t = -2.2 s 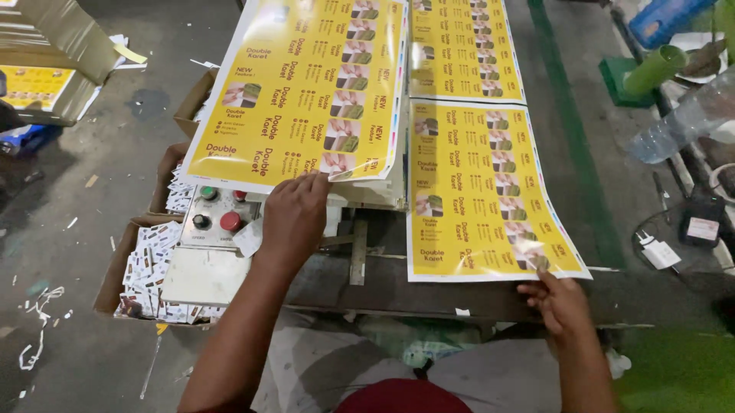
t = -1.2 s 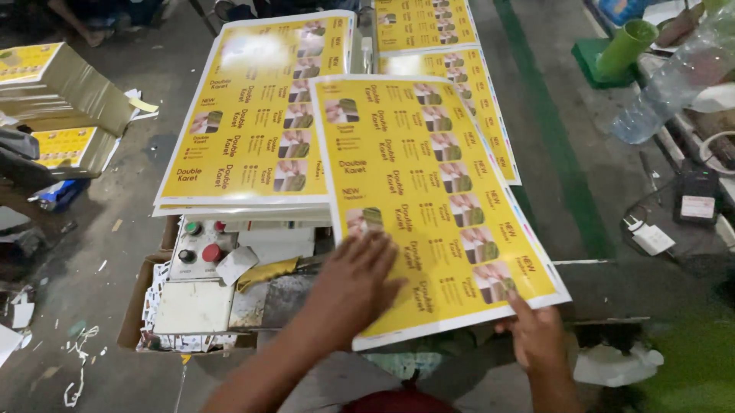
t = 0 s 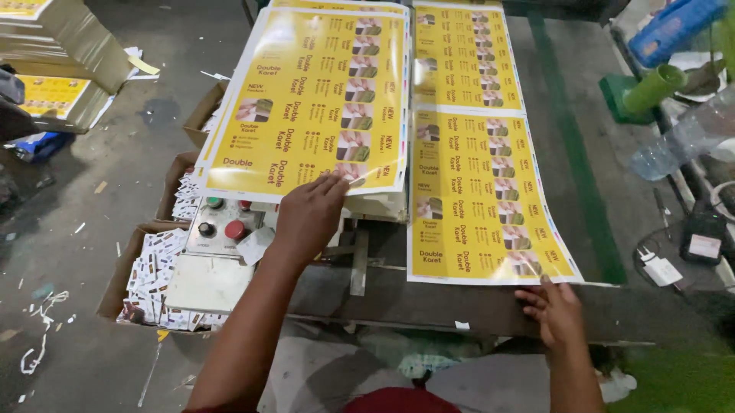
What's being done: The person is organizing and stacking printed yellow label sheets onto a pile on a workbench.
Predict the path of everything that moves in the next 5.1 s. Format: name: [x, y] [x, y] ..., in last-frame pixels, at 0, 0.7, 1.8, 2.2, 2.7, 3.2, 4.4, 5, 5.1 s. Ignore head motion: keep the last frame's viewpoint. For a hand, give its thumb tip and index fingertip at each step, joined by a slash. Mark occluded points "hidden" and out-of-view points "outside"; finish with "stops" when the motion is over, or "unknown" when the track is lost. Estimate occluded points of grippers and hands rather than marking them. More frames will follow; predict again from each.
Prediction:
yellow label sheet: [482, 193] [485, 57] [485, 57] [485, 57] [485, 57] [485, 57] hidden hidden hidden
yellow label sheet: [316, 98] [410, 198] [502, 234] [478, 179] [480, 34] stops
yellow label sheet: hidden [307, 70] [337, 91] [317, 94] [379, 167] [447, 224] [478, 176] [572, 125] [572, 125]
yellow label sheet: hidden hidden hidden hidden hidden [314, 99] [306, 101] [445, 183] [439, 205]
left hand: [339, 195]/[343, 181] [464, 329]/[467, 297] [353, 196]/[349, 181] [347, 205]/[354, 179] [440, 268]/[443, 247] [486, 368]/[489, 329] [343, 208]/[345, 192] [436, 309]/[447, 282] [459, 337]/[471, 308]
right hand: [547, 280]/[542, 278] [476, 301]/[468, 287] [559, 334]/[551, 329] [533, 259]/[533, 257] [488, 306]/[476, 292] [503, 323]/[495, 305] [532, 244]/[538, 235] [467, 327]/[458, 309] [463, 352]/[461, 319]

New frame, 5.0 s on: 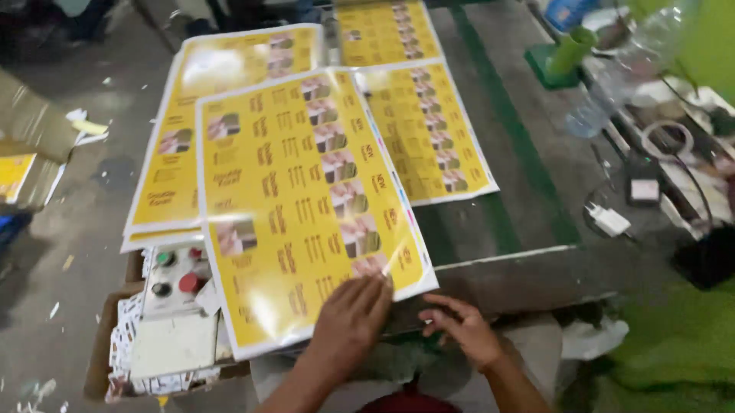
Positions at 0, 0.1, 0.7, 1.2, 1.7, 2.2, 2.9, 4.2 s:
yellow label sheet: [308, 206] [328, 222] [441, 246] [459, 227] [415, 155] [389, 124] stops
yellow label sheet: [218, 98] [218, 98] [218, 98] [237, 134] [220, 141] [294, 221] [456, 225] [362, 45]
yellow label sheet: hidden hidden hidden hidden hidden [212, 122] [212, 122] [235, 140]
left hand: [386, 311]/[388, 283] [414, 332]/[418, 301] [341, 259]/[340, 240] [293, 229]/[282, 209] [281, 225]/[285, 210] [411, 302]/[401, 271] [325, 239]/[310, 208] [299, 239]/[273, 204]
right hand: [436, 315]/[426, 298] [436, 340]/[428, 308] [539, 299]/[536, 289] [540, 296]/[536, 289] [486, 195]/[487, 196] [446, 301]/[434, 283] [534, 298]/[533, 284] [469, 285]/[462, 268]

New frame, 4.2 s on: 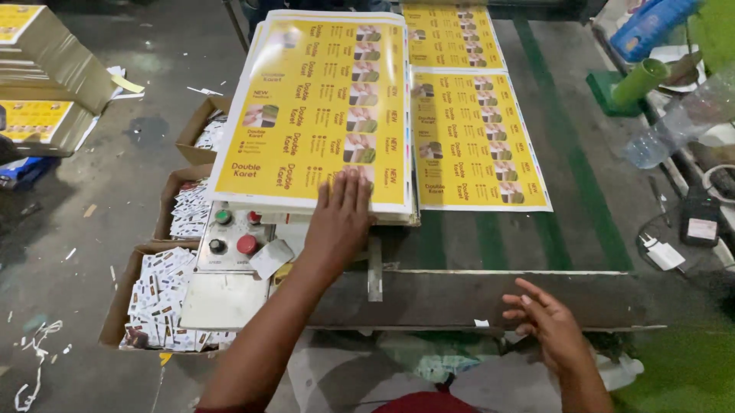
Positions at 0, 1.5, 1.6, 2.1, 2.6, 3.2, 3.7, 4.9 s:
yellow label sheet: [322, 109] [484, 176] [485, 169] [485, 74] stops
yellow label sheet: hidden [324, 105] [325, 104] [405, 184] [469, 214] [527, 240] [486, 174] [473, 22]
yellow label sheet: hidden hidden hidden [296, 97] [296, 97] [366, 96] [351, 104] [534, 254]
left hand: [373, 216]/[359, 177] [369, 201]/[375, 184] [370, 199]/[378, 183] [479, 316]/[484, 277] [372, 221]/[366, 199] [355, 203]/[348, 190] [342, 199]/[343, 189] [342, 212]/[314, 165]
right hand: [526, 301]/[518, 283] [537, 239]/[541, 236] [531, 228]/[537, 229] [505, 305]/[488, 277] [561, 305]/[563, 286] [576, 337]/[573, 335] [536, 247]/[540, 241] [568, 328]/[565, 329]

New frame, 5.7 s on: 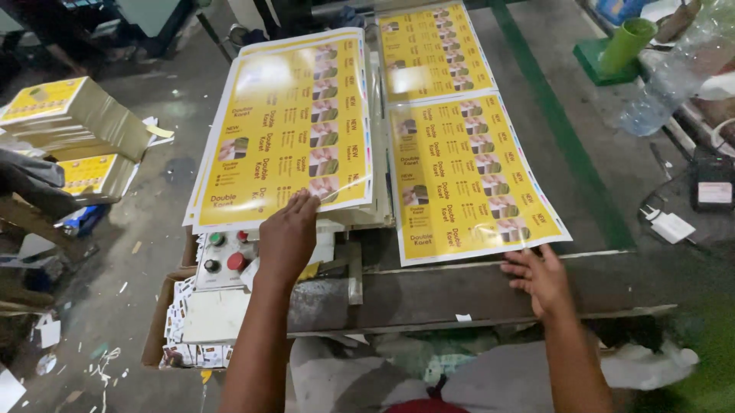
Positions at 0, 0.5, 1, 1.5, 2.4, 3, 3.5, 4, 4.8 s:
yellow label sheet: [471, 178] [435, 96] [435, 96] [435, 96] [435, 96] [435, 96] hidden hidden hidden
yellow label sheet: [293, 128] [387, 196] [460, 236] [508, 255] [434, 70] stops
yellow label sheet: hidden [280, 114] [280, 114] [280, 114] [325, 162] [447, 199] [488, 227] [468, 190] [425, 73]
yellow label sheet: hidden hidden hidden hidden hidden [286, 123] [286, 123] [294, 147] [427, 212]
left hand: [311, 212]/[315, 199] [421, 300]/[425, 278] [398, 285]/[392, 257] [331, 220]/[327, 197] [345, 268]/[350, 246] [468, 307]/[460, 270] [336, 221]/[319, 195] [333, 229]/[329, 220] [499, 333]/[491, 297]
right hand: [526, 252]/[535, 242] [452, 332]/[445, 303] [558, 302]/[561, 288] [618, 325]/[622, 306] [517, 235]/[525, 225] [525, 303]/[521, 291] [578, 324]/[574, 321] [541, 266]/[543, 259] [513, 304]/[506, 288]

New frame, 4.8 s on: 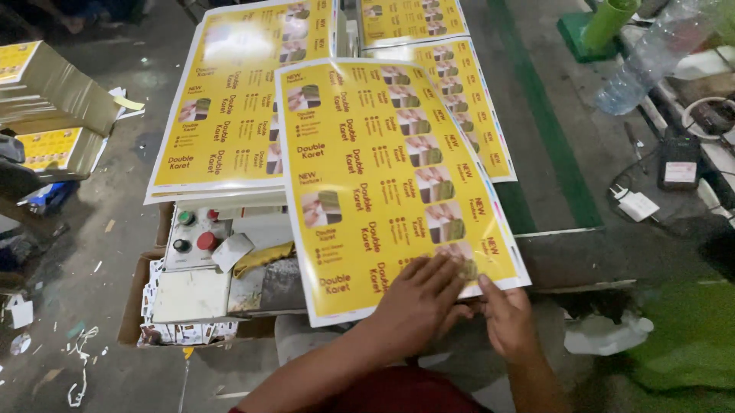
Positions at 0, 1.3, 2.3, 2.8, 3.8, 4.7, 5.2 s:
yellow label sheet: [393, 189] [447, 172] [360, 46] [360, 46] [360, 46] hidden hidden
yellow label sheet: [247, 98] [265, 130] [434, 197] [477, 220] [396, 59] stops
yellow label sheet: hidden hidden [245, 102] [245, 102] [309, 152] [468, 204] [456, 198]
left hand: [466, 310]/[460, 275] [308, 213]/[307, 201] [369, 228]/[350, 201] [289, 193]/[282, 174] [382, 264]/[383, 240] [322, 197]/[301, 169] [301, 199]/[295, 193]
right hand: [484, 282]/[479, 267] [525, 238]/[526, 233] [536, 289]/[530, 281] [572, 310]/[566, 305] [478, 279]/[472, 260] [581, 293]/[576, 290] [555, 291]/[553, 294]

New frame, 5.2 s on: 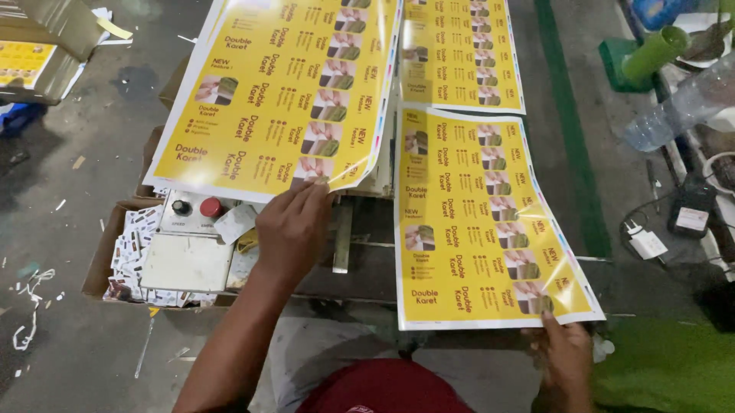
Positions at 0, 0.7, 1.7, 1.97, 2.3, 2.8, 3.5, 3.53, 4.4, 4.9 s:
yellow label sheet: [482, 216] [466, 144] [460, 65] [460, 65] [460, 65] [460, 65] [460, 65] [460, 65] [460, 65] hidden
yellow label sheet: [287, 86] [284, 120] [472, 199] [481, 220] [473, 216] [484, 179] [457, 90] [457, 87] [459, 12] [459, 12]
yellow label sheet: hidden hidden [278, 64] [278, 64] [278, 64] [278, 64] [283, 59] [283, 56] [288, 54] [447, 139]
left hand: [328, 193]/[324, 186] [326, 231]/[329, 226] [349, 196]/[339, 164] [286, 131]/[263, 94] [286, 110]/[254, 68] [290, 97]/[250, 51] [316, 177]/[311, 151] [315, 176]/[310, 150] [341, 156]/[339, 153] [386, 219]/[388, 196]
right hand: [549, 317]/[545, 320] [523, 229]/[523, 224] [553, 302]/[552, 297] [561, 313]/[557, 316] [554, 310]/[548, 309] [559, 270]/[559, 267] [515, 145]/[516, 147] [514, 147]/[519, 146] [425, 233]/[419, 210] [487, 244]/[487, 237]

